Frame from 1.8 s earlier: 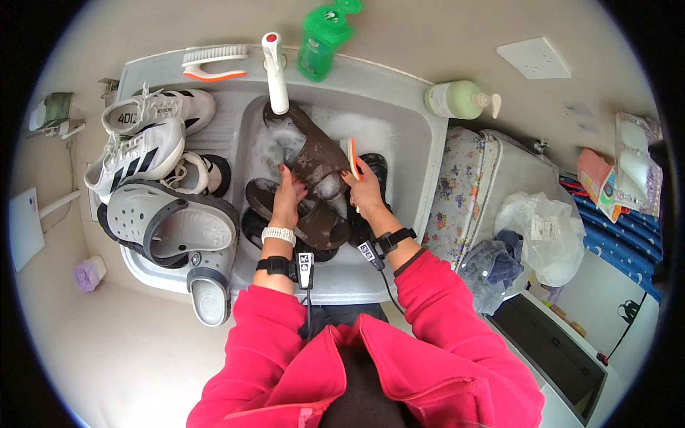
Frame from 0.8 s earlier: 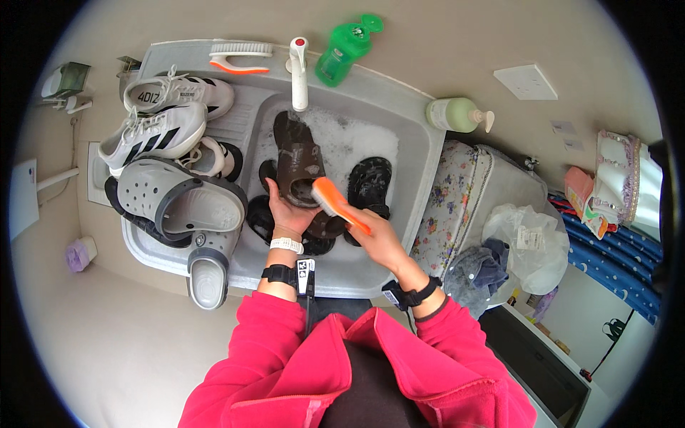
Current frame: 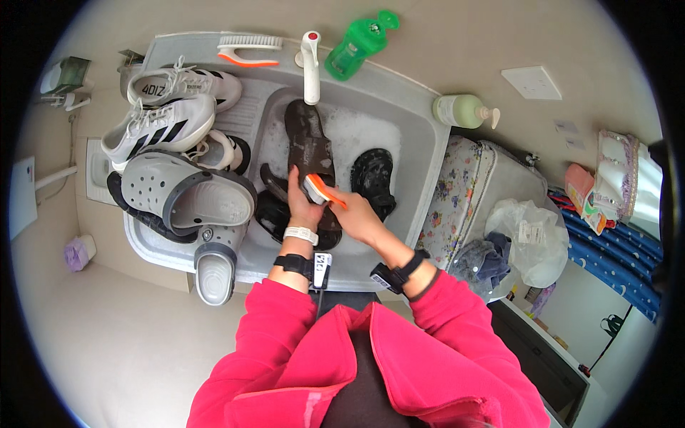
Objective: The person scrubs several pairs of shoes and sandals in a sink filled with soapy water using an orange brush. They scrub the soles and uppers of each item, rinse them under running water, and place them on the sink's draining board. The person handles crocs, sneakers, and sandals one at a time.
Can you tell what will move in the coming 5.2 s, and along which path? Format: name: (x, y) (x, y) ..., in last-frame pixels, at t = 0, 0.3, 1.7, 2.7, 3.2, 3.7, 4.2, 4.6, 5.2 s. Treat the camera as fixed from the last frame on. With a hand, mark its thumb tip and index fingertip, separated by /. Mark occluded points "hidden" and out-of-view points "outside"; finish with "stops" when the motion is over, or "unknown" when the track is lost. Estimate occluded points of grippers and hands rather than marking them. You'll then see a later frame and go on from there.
orange scrubbing brush: (323, 192) (325, 187) (327, 191) (359, 166) (326, 198) (330, 198) (338, 190) (313, 193) (315, 192)
left hand: (293, 167)/(313, 166) (294, 164)/(311, 160) (292, 167)/(312, 163) (286, 171)/(303, 166) stops
right hand: (329, 200)/(322, 184) (330, 196)/(321, 183) (335, 207)/(330, 186) (362, 189)/(362, 172) (343, 212)/(337, 195) (341, 222)/(334, 199) (344, 201)/(342, 184) (323, 204)/(316, 191) (324, 204)/(318, 188)

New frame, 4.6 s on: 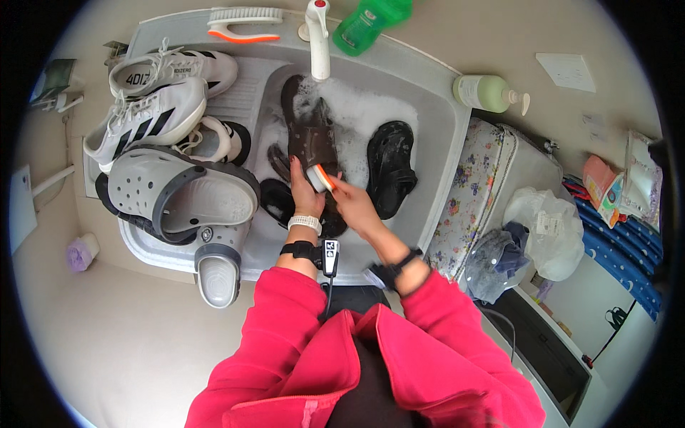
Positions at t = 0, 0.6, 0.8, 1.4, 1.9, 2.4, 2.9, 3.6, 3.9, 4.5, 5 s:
orange scrubbing brush: (322, 180) (324, 179) (335, 186) (346, 128) (300, 139) (361, 126) (314, 141) (322, 108) (318, 113) (343, 121) (301, 152)
brown slide sandal: (309, 133) (309, 129) (309, 133) (308, 134) (306, 125) (308, 145) (300, 163) (299, 159) (298, 160) (296, 143) (294, 146)
left hand: (290, 157)/(306, 151) (288, 158)/(307, 151) (290, 158)/(308, 151) (287, 157)/(307, 148) (292, 160)/(305, 153) (292, 166)/(305, 158) (274, 175)/(295, 174) (269, 177)/(289, 178) (271, 177)/(287, 176) (299, 177)/(275, 160) (299, 186)/(278, 174)
right hand: (333, 192)/(325, 178) (334, 192)/(328, 174) (340, 196)/(334, 176) (353, 148)/(352, 131) (325, 168)/(311, 149) (366, 144)/(366, 127) (333, 142)/(323, 131) (333, 131)/(322, 119) (336, 132)/(327, 120) (349, 149)/(348, 135) (326, 160)/(319, 140)

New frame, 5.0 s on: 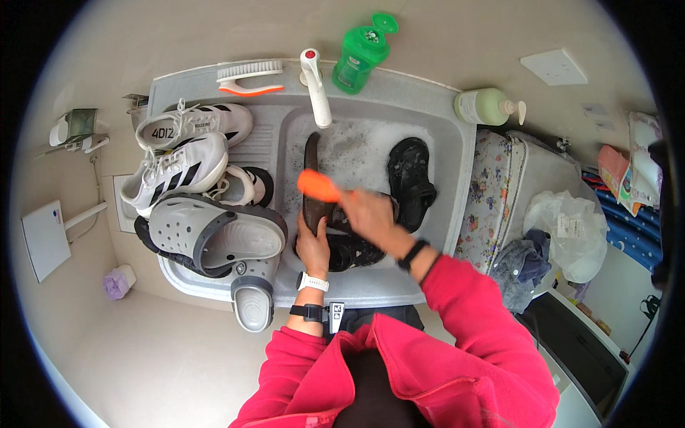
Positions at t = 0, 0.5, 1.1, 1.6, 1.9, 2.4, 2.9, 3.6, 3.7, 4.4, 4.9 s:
orange scrubbing brush: (321, 187) (373, 186) (338, 136) (354, 166) (351, 160) (353, 152) (378, 167) (358, 211) (355, 207) (332, 203) (344, 215)
brown slide sandal: (315, 182) (321, 176) (317, 161) (325, 161) (323, 157) (323, 161) (318, 169) (325, 166) (324, 166) (321, 164) (320, 162)
left hand: (324, 219)/(303, 209) (304, 199)/(294, 194) (332, 184)/(310, 169) (335, 184)/(316, 168) (336, 184)/(316, 168) (326, 183)/(298, 169) (297, 198)/(312, 189) (314, 190)/(322, 177) (315, 189)/(323, 177) (305, 195)/(321, 185) (314, 194)/(318, 183)
right hand: (345, 193)/(336, 175) (376, 190)/(374, 176) (346, 160)/(347, 142) (355, 172)/(353, 157) (352, 167)/(349, 156) (365, 176)/(364, 162) (383, 186)/(384, 169) (364, 227)/(357, 205) (365, 228)/(359, 206) (347, 215)/(338, 201) (357, 221)/(346, 209)

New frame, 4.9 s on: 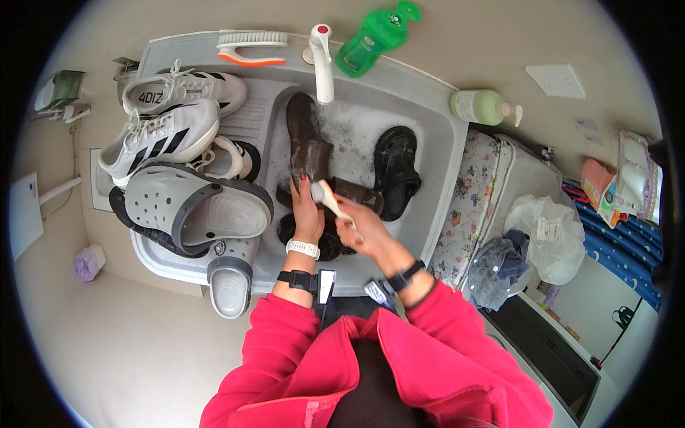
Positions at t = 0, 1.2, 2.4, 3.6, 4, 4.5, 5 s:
orange scrubbing brush: (329, 199) (360, 166) (406, 216) (339, 217) (368, 172) (377, 191) (333, 173)
brown slide sandal: (307, 144) (293, 153) (344, 133) stops
brown slide sandal: (353, 197) (353, 197) (352, 206) (313, 167) (302, 181) (317, 176) (305, 187)
left hand: (299, 176)/(303, 166) (269, 201)/(273, 192) (327, 220)/(348, 211) (294, 191)/(311, 178) (278, 199)/(292, 189) (296, 196)/(315, 183) (291, 204)/(300, 193)
right hand: (342, 206)/(330, 194) (367, 193)/(368, 178) (401, 237)/(404, 233) (349, 232)/(342, 214) (380, 199)/(376, 182) (387, 216)/(388, 194) (345, 188)/(339, 175)

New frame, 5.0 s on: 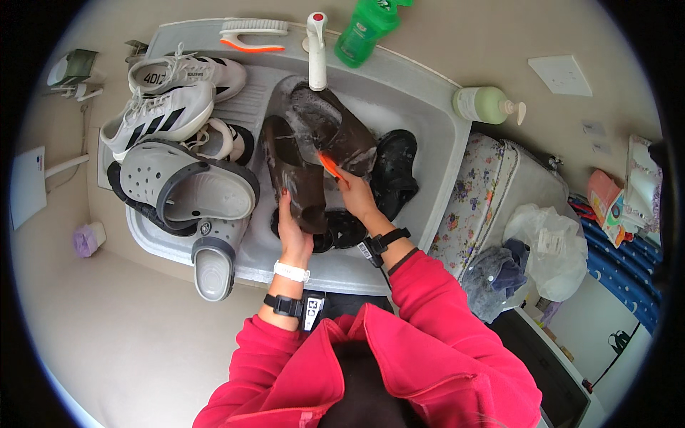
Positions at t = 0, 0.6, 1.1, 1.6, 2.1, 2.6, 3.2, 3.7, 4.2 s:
orange scrubbing brush: (331, 166) (330, 200) (332, 192) (321, 187) (325, 189) (360, 200) (294, 174) (295, 155) (338, 197)
brown slide sandal: (294, 174) (305, 152) (304, 140) (308, 146) (307, 144) (296, 173) (294, 168) (298, 177) (293, 170)
left hand: (283, 192)/(295, 183) (286, 172)/(299, 168) (290, 177)/(305, 176) (296, 179)/(307, 177) (297, 179)/(303, 183) (274, 184)/(292, 176) (278, 181)/(294, 173) (282, 182)/(296, 176) (272, 181)/(288, 174)
right hand: (341, 182)/(337, 169) (347, 219)/(340, 206) (349, 209)/(338, 196) (336, 207)/(328, 191) (338, 203)/(332, 188) (367, 213)/(364, 204) (312, 200)/(304, 181) (317, 177)/(308, 162) (346, 206)/(338, 192)

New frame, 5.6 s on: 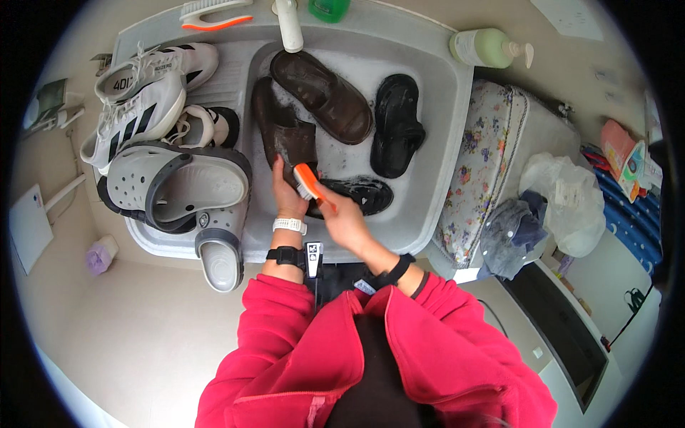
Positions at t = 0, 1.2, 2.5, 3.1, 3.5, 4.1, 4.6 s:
orange scrubbing brush: (308, 184) (325, 187) (337, 170) (395, 199) (386, 198) (403, 193) (309, 97)
brown slide sandal: (322, 96) (322, 96) (339, 112) (361, 161) (355, 152) (355, 162) (351, 146)
brown slide sandal: (285, 134) (288, 127) (283, 111) (298, 149) (281, 134) (281, 134) (270, 117)
left hand: (280, 157)/(295, 149) (280, 152)/(291, 144) (288, 150)/(270, 147) (270, 174)/(283, 173) (364, 189)/(356, 157) (354, 163)/(349, 139) (307, 158)/(280, 115)
right hand: (327, 203)/(320, 187) (343, 211)/(330, 188) (341, 183)/(341, 165) (401, 205)/(392, 188) (389, 208)/(383, 189) (420, 208)/(417, 192) (334, 83)/(326, 80)

